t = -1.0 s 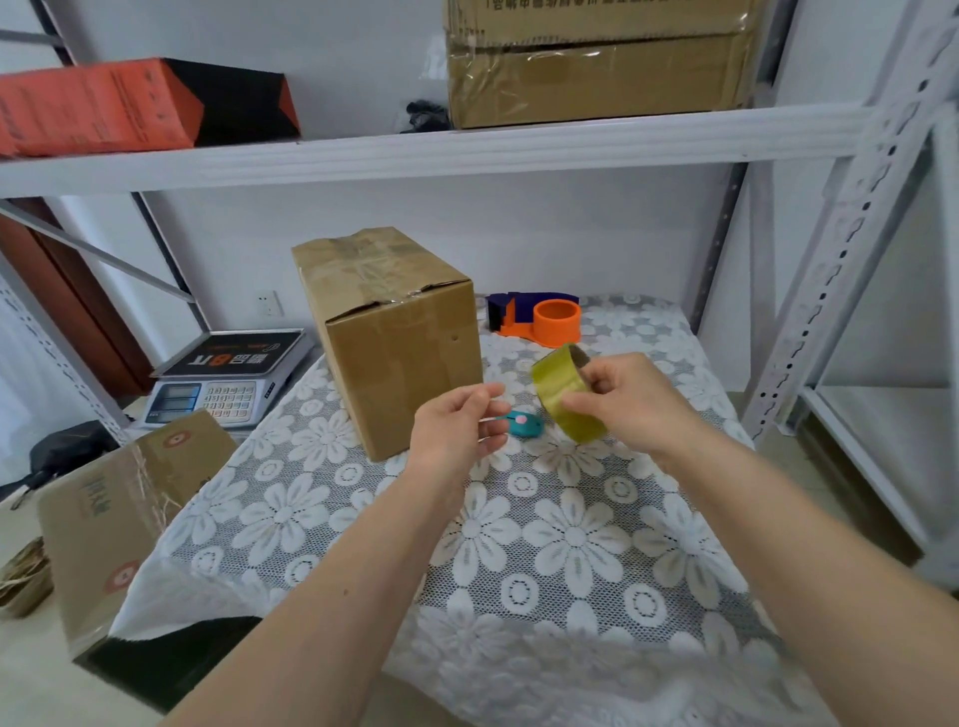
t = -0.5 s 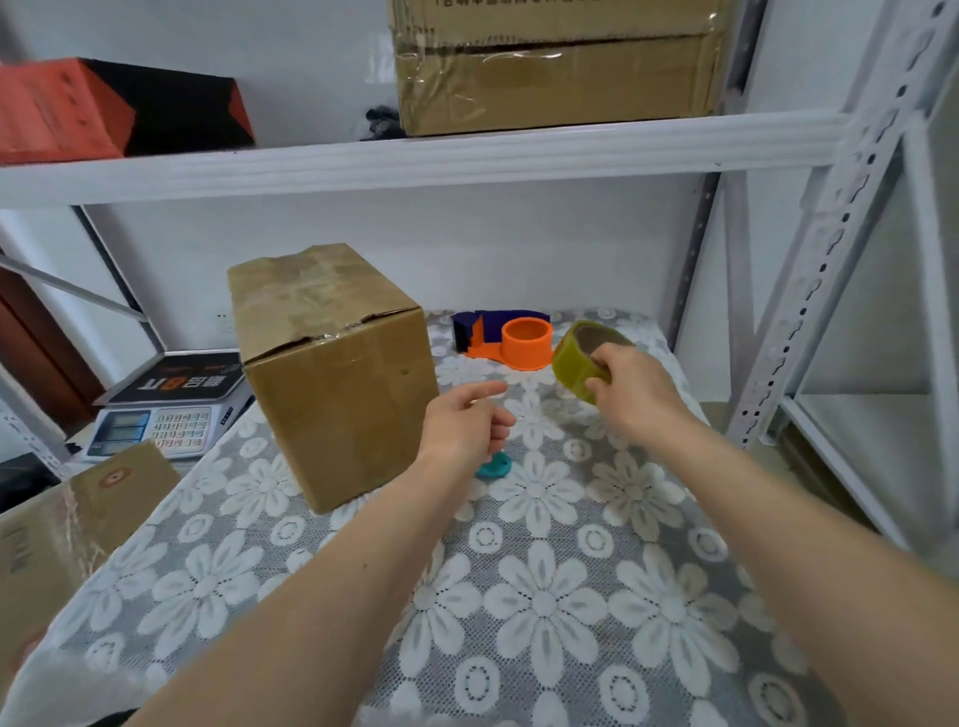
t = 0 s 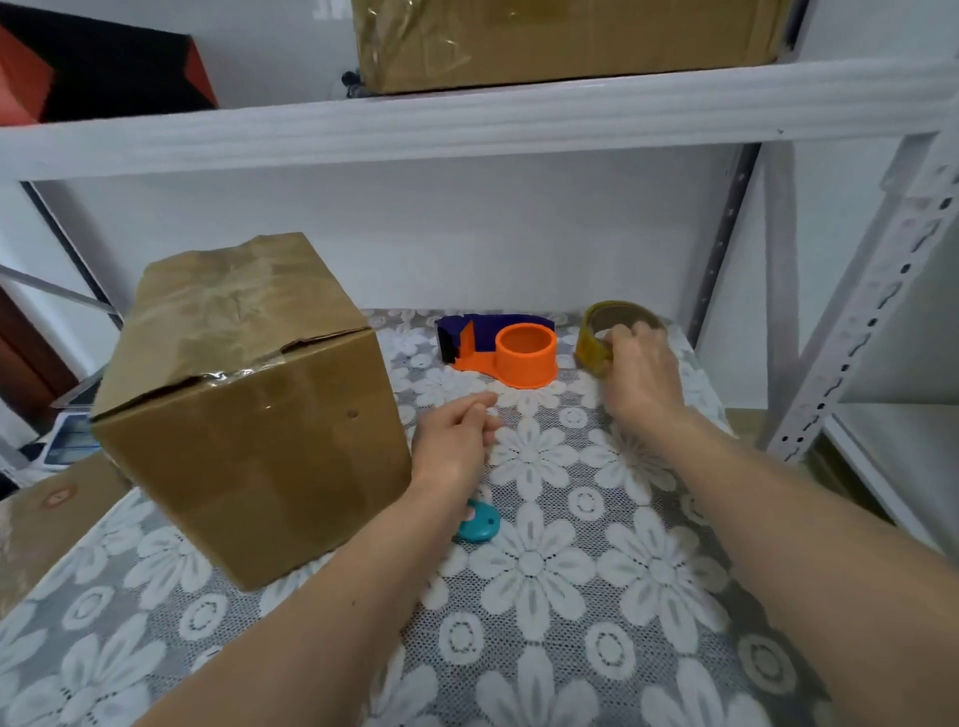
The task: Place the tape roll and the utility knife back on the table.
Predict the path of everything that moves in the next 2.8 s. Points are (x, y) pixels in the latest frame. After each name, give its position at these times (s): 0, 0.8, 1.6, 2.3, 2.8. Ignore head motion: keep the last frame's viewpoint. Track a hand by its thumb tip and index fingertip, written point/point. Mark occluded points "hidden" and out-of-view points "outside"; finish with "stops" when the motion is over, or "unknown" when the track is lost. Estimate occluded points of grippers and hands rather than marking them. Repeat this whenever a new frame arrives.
small teal utility knife: (477, 522) (465, 524) (555, 472) (581, 371) (576, 372)
left hand: (472, 405)/(492, 393) (410, 478)/(447, 482) (416, 540)/(459, 541) (510, 408)/(503, 428) (503, 412)/(491, 433)
right hand: (621, 372)/(614, 343) (459, 499)/(469, 473) (556, 482)/(539, 467) (580, 365)/(584, 396) (568, 373)/(593, 390)

